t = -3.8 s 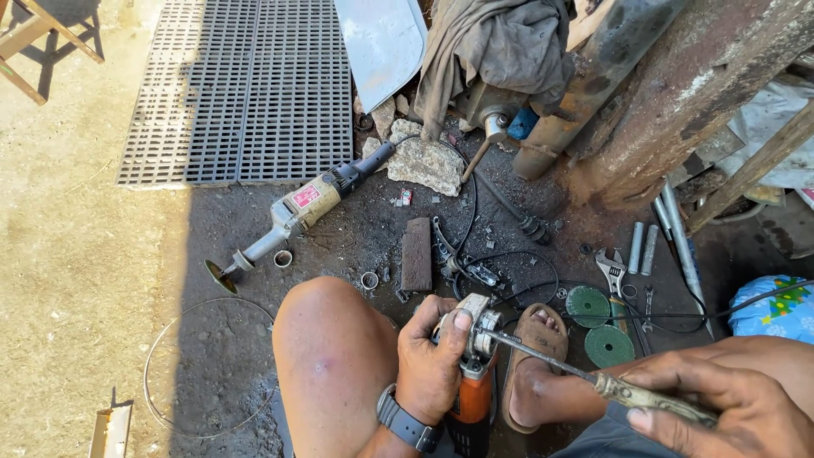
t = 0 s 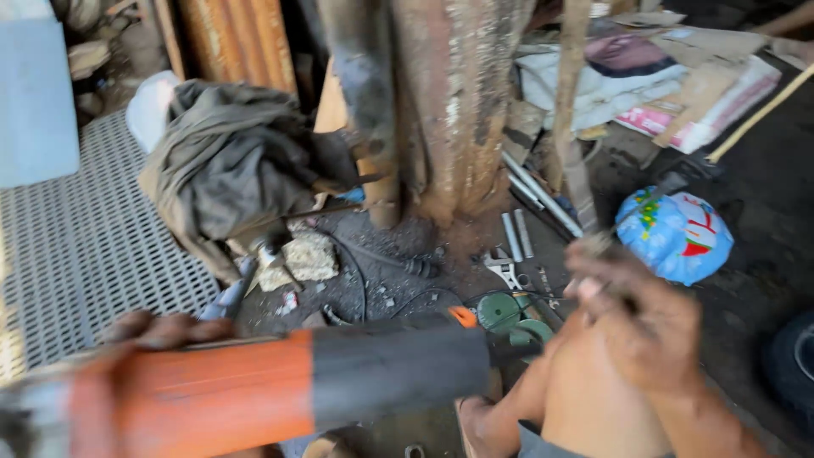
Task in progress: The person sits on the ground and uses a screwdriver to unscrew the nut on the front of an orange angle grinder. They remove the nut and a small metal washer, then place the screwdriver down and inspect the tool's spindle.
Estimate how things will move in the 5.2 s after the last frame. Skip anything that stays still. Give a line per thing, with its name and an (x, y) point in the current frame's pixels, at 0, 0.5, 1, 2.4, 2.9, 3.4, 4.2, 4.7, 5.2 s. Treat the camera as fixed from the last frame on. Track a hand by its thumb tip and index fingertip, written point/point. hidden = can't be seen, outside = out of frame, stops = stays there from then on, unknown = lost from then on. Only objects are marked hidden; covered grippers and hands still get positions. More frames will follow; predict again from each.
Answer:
orange angle grinder: hidden hidden hidden (519, 268) (489, 266) (465, 320) (453, 324) (454, 328) (460, 311)
screwdriver with a pale handle: (593, 239) (662, 341) (616, 360) hidden hidden hidden hidden hidden hidden
right hand: (596, 287)/(579, 268) (647, 358)/(651, 350) (610, 374)/(612, 353) (516, 296)/(519, 279) (505, 310)/(469, 274) (457, 273)/(446, 262) (458, 288)/(450, 275) (452, 290)/(450, 281) (477, 346)/(440, 289)

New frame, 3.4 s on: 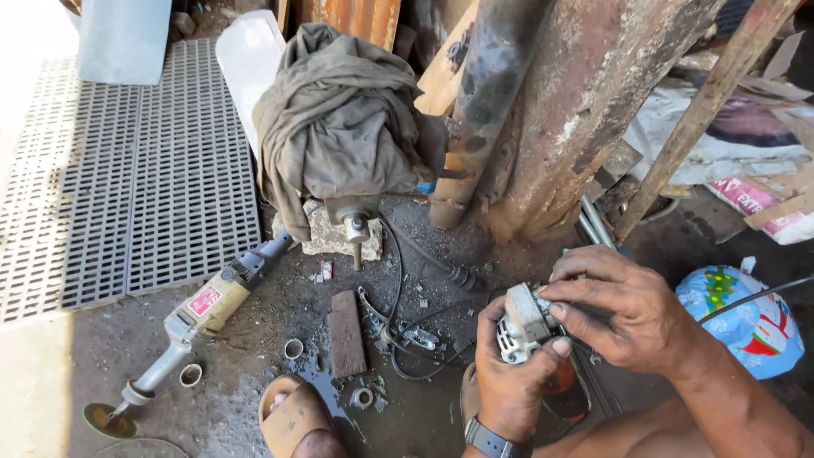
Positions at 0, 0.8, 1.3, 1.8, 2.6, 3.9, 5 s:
orange angle grinder: (549, 361) (525, 359) (519, 362) (535, 347) (639, 412) (671, 432) (654, 428)
left hand: (562, 342)/(519, 301) (553, 347)/(511, 313) (542, 348)/(503, 318) (494, 345)/(469, 287) (547, 385)/(528, 356) (558, 391)/(549, 377) (541, 389)/(525, 389)
right hand: (558, 308)/(548, 293) (547, 323)/(541, 307) (535, 322)/(533, 311) (550, 393)/(508, 313) (642, 453)/(660, 361) outside/(681, 382) outside/(676, 393)

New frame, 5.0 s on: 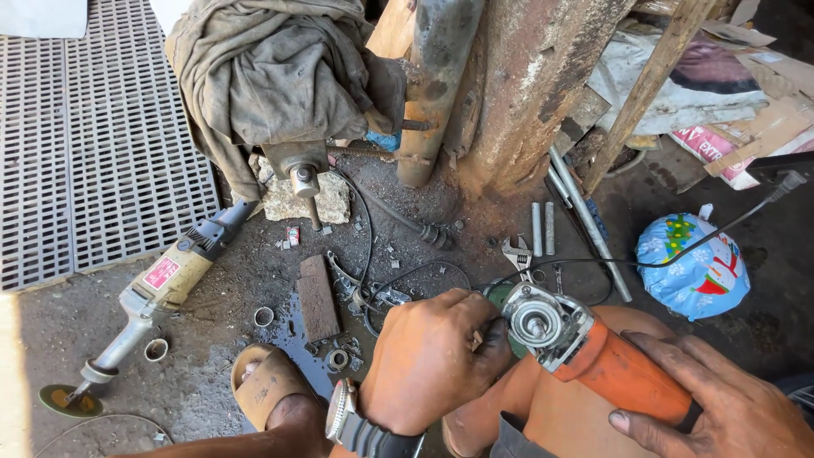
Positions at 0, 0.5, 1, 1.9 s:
orange angle grinder: (610, 366) (616, 365) (619, 359) (629, 370)
left hand: (497, 336)/(481, 336) (503, 330)/(501, 318) (509, 339)/(507, 310) (518, 324)/(533, 291)
right hand: (618, 416)/(631, 332) (619, 412)/(632, 325) (628, 409)/(638, 321) (636, 418)/(636, 331)

